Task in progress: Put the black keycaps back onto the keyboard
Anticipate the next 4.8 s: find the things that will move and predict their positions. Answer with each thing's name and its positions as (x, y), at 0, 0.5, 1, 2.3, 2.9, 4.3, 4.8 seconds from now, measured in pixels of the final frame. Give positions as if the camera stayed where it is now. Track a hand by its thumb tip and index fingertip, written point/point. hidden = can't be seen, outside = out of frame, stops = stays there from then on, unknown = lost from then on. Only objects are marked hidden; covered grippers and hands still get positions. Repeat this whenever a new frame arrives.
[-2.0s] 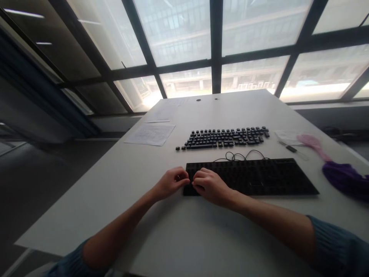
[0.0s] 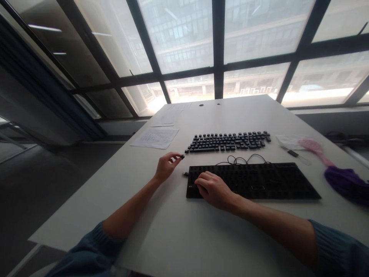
small black keycap: (182, 156) (189, 192) stops
small black keycap: (187, 152) (187, 152) (187, 152) (187, 152) (187, 152) (190, 167) (196, 192)
left hand: (181, 158)/(181, 157) (187, 196)/(189, 195) (187, 195)/(189, 195) (186, 196)/(185, 197) (186, 185)/(184, 188) (190, 168)/(189, 167) (196, 196)/(196, 193)
right hand: (199, 185)/(196, 188) (192, 194)/(192, 193) (190, 194)/(193, 197) (191, 193)/(194, 198) (192, 192)/(194, 195) (206, 180)/(203, 183) (197, 195)/(198, 196)

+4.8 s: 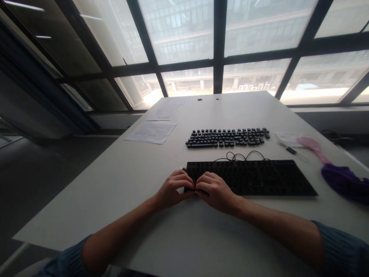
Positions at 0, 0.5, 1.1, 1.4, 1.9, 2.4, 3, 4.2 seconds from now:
left hand: (194, 193)/(194, 190) (193, 192)/(193, 191) (192, 190)/(191, 192) (192, 188)/(190, 193) (191, 187)/(188, 193) (191, 184)/(191, 188) (187, 147)/(188, 146) (189, 150)/(188, 149)

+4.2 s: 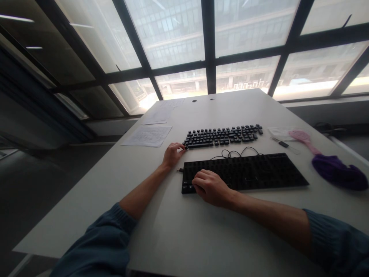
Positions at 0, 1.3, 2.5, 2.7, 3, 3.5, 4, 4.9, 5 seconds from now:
small black keycap: (186, 148) (198, 186) (198, 184) (197, 185) (197, 187) stops
left hand: (185, 150)/(185, 149) (197, 190)/(198, 187) (196, 185)/(198, 185) (196, 185)/(198, 186) (196, 188)/(197, 188) (196, 188)/(196, 189) (195, 189)/(196, 191) (193, 179)/(194, 180) (189, 174)/(191, 175)
right hand: (195, 185)/(195, 189) (198, 189)/(199, 191) (200, 186)/(200, 186) (199, 187)/(199, 187) (198, 188)/(199, 190) (198, 187)/(201, 192) (199, 188)/(201, 191) (201, 179)/(203, 184) (203, 176)/(204, 180)

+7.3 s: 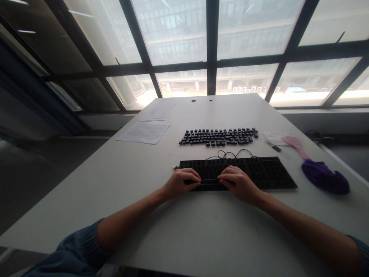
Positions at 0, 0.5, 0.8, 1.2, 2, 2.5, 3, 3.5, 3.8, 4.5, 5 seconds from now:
left hand: (200, 185)/(201, 185) (200, 186)/(200, 188) (200, 187)/(205, 184) (201, 188)/(206, 187) (202, 187)/(203, 188) (204, 187)/(203, 190) (203, 187)/(205, 187) (204, 188)/(201, 190) (202, 187)/(202, 187) (200, 180)/(199, 182) (207, 145)/(207, 145)
right hand: (220, 181)/(217, 181) (219, 183)/(216, 183) (219, 184)/(216, 184) (219, 184)/(215, 183) (218, 187)/(216, 186) (218, 186)/(218, 188) (218, 184)/(221, 188) (215, 188)/(218, 188) (216, 187)/(217, 188) (215, 186)/(218, 188) (217, 185)/(220, 188)

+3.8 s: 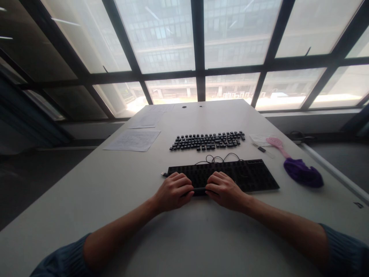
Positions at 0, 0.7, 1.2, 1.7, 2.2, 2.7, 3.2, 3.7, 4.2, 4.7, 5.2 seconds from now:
small black keycap: (198, 149) (198, 149) (198, 149) (199, 148) (209, 177) (209, 177) (210, 183) (217, 184) (217, 184) (217, 186) (218, 188)
left hand: (193, 192)/(193, 192) (190, 185)/(190, 187) (197, 150)/(198, 150) (198, 150)/(198, 150) (207, 183)/(210, 181) (208, 181)/(210, 179) (209, 184)/(211, 183) (217, 186)/(218, 185) (217, 186)/(218, 186) (219, 188)/(218, 187) (218, 190)/(218, 191)
right hand: (206, 191)/(208, 192) (206, 190)/(209, 192) (207, 188)/(211, 191) (208, 185)/(212, 189) (210, 180)/(208, 180) (211, 181)/(210, 179) (212, 184)/(211, 185) (218, 185)/(219, 186) (218, 186)/(220, 189) (218, 186)/(220, 190) (219, 188)/(221, 193)

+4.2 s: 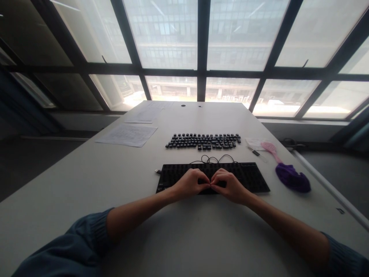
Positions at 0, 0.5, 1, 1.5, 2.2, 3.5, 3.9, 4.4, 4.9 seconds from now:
small black keycap: (210, 185) (210, 186) (211, 189) (210, 190) (211, 189) (203, 190) hidden hidden hidden
small black keycap: (199, 148) (199, 148) (199, 148) (199, 148) (199, 148) (201, 149) (218, 185) stops
left hand: (210, 187)/(211, 186) (212, 189)/(211, 188) (211, 190)/(211, 191) (211, 191)/(207, 194) (211, 188)/(209, 189) (202, 152)/(203, 151) (217, 187)/(218, 185) (216, 191)/(217, 188) (215, 187)/(219, 187)
right hand: (211, 186)/(213, 189) (211, 187)/(213, 190) (212, 188)/(214, 193) (211, 188)/(213, 193) (212, 187)/(212, 190) (221, 172)/(220, 175) (219, 187)/(219, 186) stops

